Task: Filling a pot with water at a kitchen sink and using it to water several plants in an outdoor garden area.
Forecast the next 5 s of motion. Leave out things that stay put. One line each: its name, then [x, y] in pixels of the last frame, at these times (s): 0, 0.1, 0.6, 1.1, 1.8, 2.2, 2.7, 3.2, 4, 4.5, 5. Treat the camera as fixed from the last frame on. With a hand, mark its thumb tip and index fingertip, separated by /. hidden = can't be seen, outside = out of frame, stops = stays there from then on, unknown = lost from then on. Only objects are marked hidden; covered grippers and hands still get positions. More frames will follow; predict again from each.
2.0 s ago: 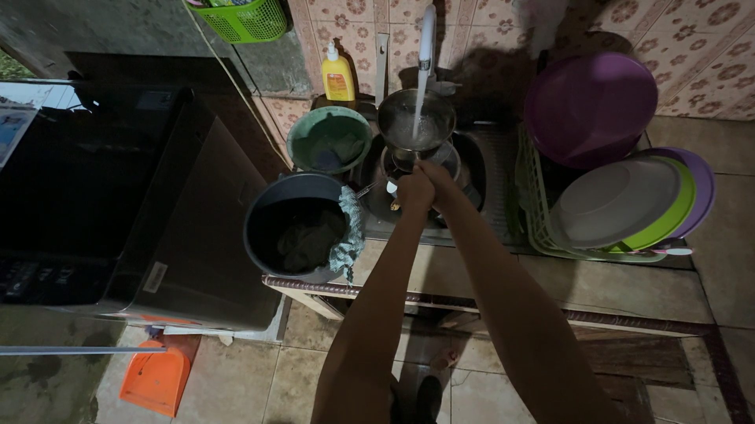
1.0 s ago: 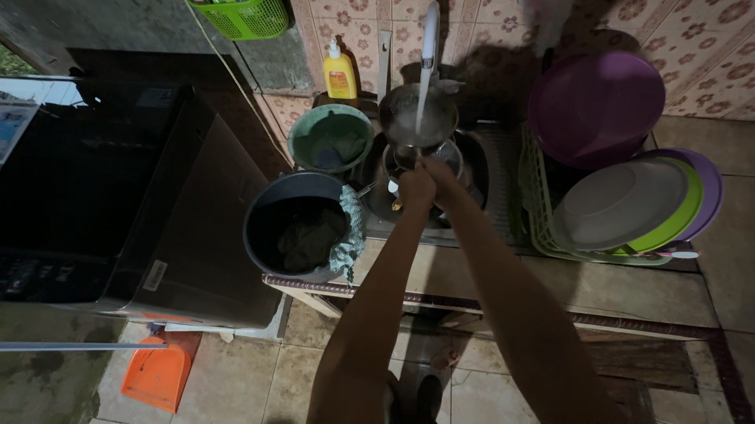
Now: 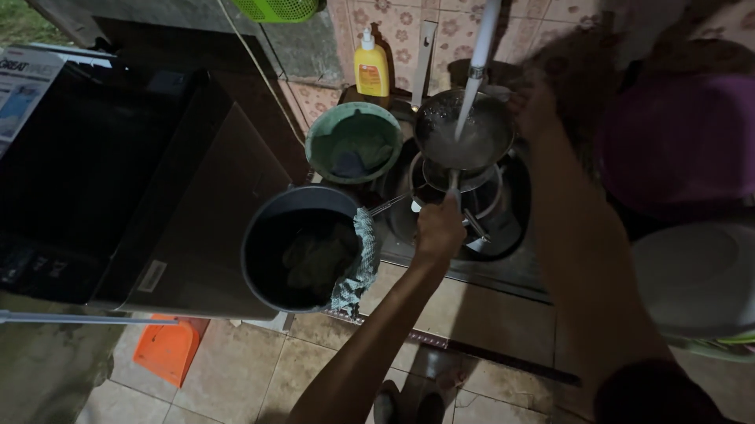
steel saucepan with blue handle: [464, 131] [464, 129] [457, 127] [435, 113] [340, 104] [145, 125] outside outside outside outside outside
faucet valve handle: [519, 90] [519, 88] [509, 78] [497, 69] [497, 69] hidden hidden hidden hidden hidden hidden
left hand: [453, 192]/[463, 224] [453, 191]/[461, 224] [446, 208]/[445, 202] [434, 173]/[450, 194] [358, 164]/[361, 172] [188, 178]/[216, 194] outside outside outside outside outside
right hand: [536, 64]/[519, 74] [534, 63]/[520, 74] [548, 51]/[532, 70] [476, 142]/[458, 159] [345, 158]/[346, 171] [174, 172]/[179, 178] outside outside outside outside outside

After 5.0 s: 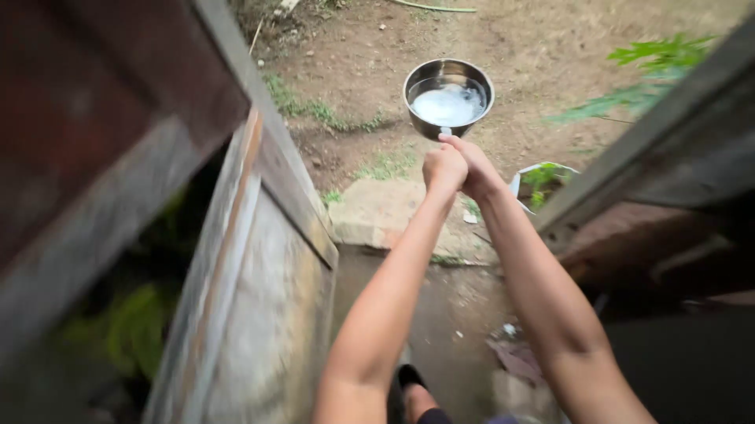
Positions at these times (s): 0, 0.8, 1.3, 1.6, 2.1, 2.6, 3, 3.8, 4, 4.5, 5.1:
steel saucepan with blue handle: [448, 98] outside outside outside outside outside outside outside outside outside outside
left hand: [442, 145]/[449, 163] outside outside outside outside outside outside outside outside outside outside
right hand: [440, 133]/[438, 146] outside outside outside outside outside outside outside outside outside outside

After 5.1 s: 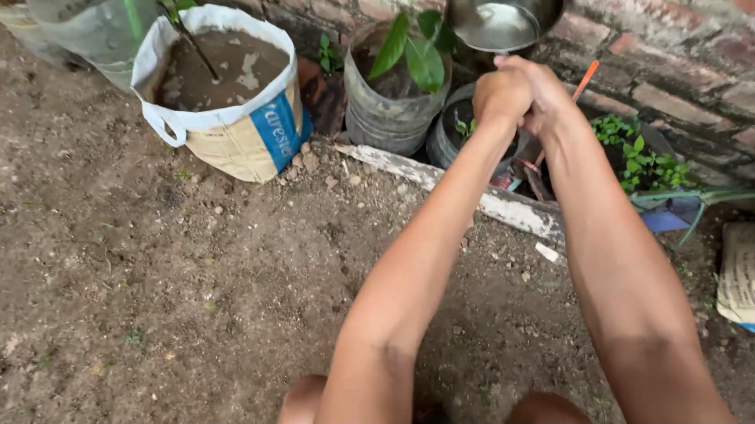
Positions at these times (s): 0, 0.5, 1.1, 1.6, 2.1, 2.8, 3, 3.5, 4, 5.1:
steel saucepan with blue handle: [505, 14] outside outside outside outside outside outside outside outside outside
left hand: [515, 71]/[523, 99] [515, 45]/[522, 70] [519, 31]/[525, 59] [523, 44]/[531, 65] [509, 29]/[522, 53] [510, 14]/[522, 36] [509, 21]/[523, 40] [500, 34]/[514, 42] [494, 41]/[507, 56] [466, 58]/[471, 73]
right hand: [501, 63]/[504, 81] [497, 34]/[500, 49] [501, 26]/[505, 40] [498, 34]/[504, 48] [488, 21]/[494, 31] [487, 5]/[495, 20] [489, 10]/[496, 25] [485, 19]/[494, 36] [483, 31]/[493, 50] [473, 46]/[473, 69]

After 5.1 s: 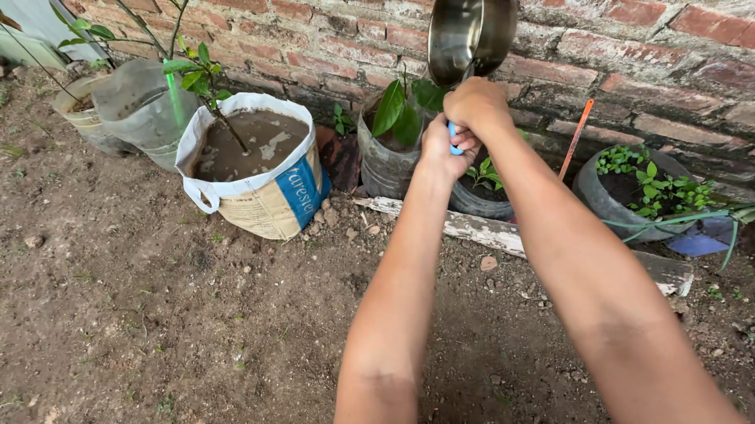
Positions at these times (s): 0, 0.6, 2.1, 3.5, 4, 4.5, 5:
steel saucepan with blue handle: [472, 35] [470, 38] hidden hidden hidden outside outside
right hand: [456, 97]/[459, 115] [458, 93]/[470, 93] unknown

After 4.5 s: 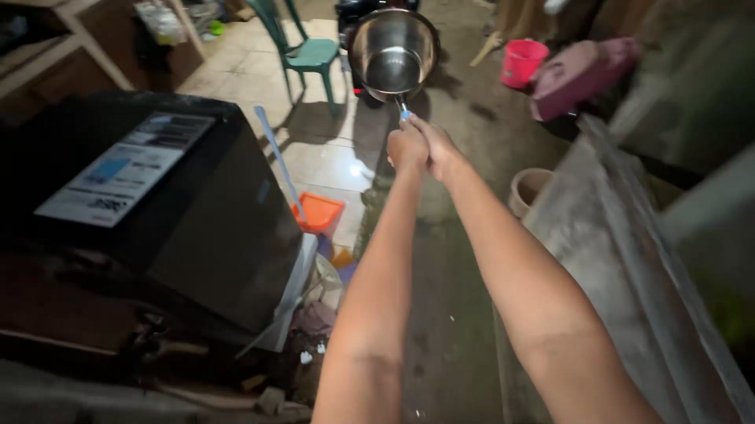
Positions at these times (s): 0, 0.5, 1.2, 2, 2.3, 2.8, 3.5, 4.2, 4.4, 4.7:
steel saucepan with blue handle: [394, 54] [327, 29] [241, 19] outside outside outside outside outside outside outside
left hand: [403, 119]/[410, 138] [346, 84]/[354, 102] [273, 58]/[284, 73] [165, 23]/[176, 34] [120, 27]/[132, 38] [28, 47]/[40, 57] outside outside outside outside
right hand: [409, 116]/[400, 131] [352, 78]/[346, 91] [278, 52]/[277, 61] [170, 12]/[175, 23] [135, 4]/[142, 16] outside outside outside outside outside

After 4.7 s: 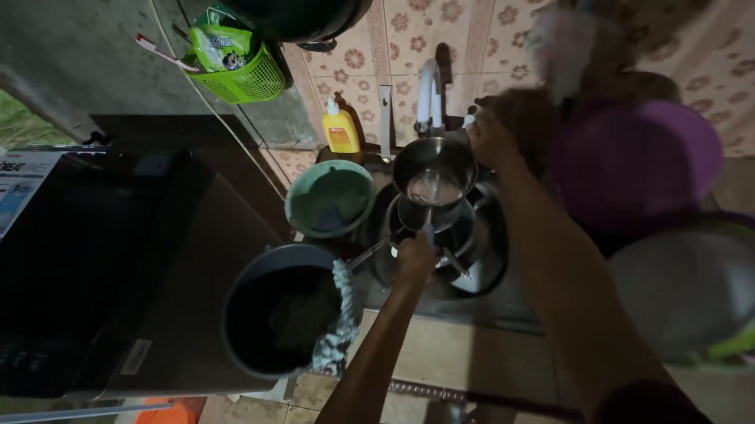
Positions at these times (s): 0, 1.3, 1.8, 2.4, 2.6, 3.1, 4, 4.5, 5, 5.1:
steel saucepan with blue handle: [434, 173] [428, 179] [417, 184] [422, 184] stops
faucet valve handle: [471, 119] [460, 140] stops
left hand: [426, 239]/[433, 248] [433, 224]/[434, 234] [430, 233]/[421, 232] [423, 228]/[423, 233] [423, 231]/[424, 236] [424, 230]/[425, 239] [426, 230]/[424, 242] [424, 227]/[429, 235] stops
right hand: [467, 128]/[472, 114] [440, 219]/[421, 236] [422, 225]/[411, 231] stops

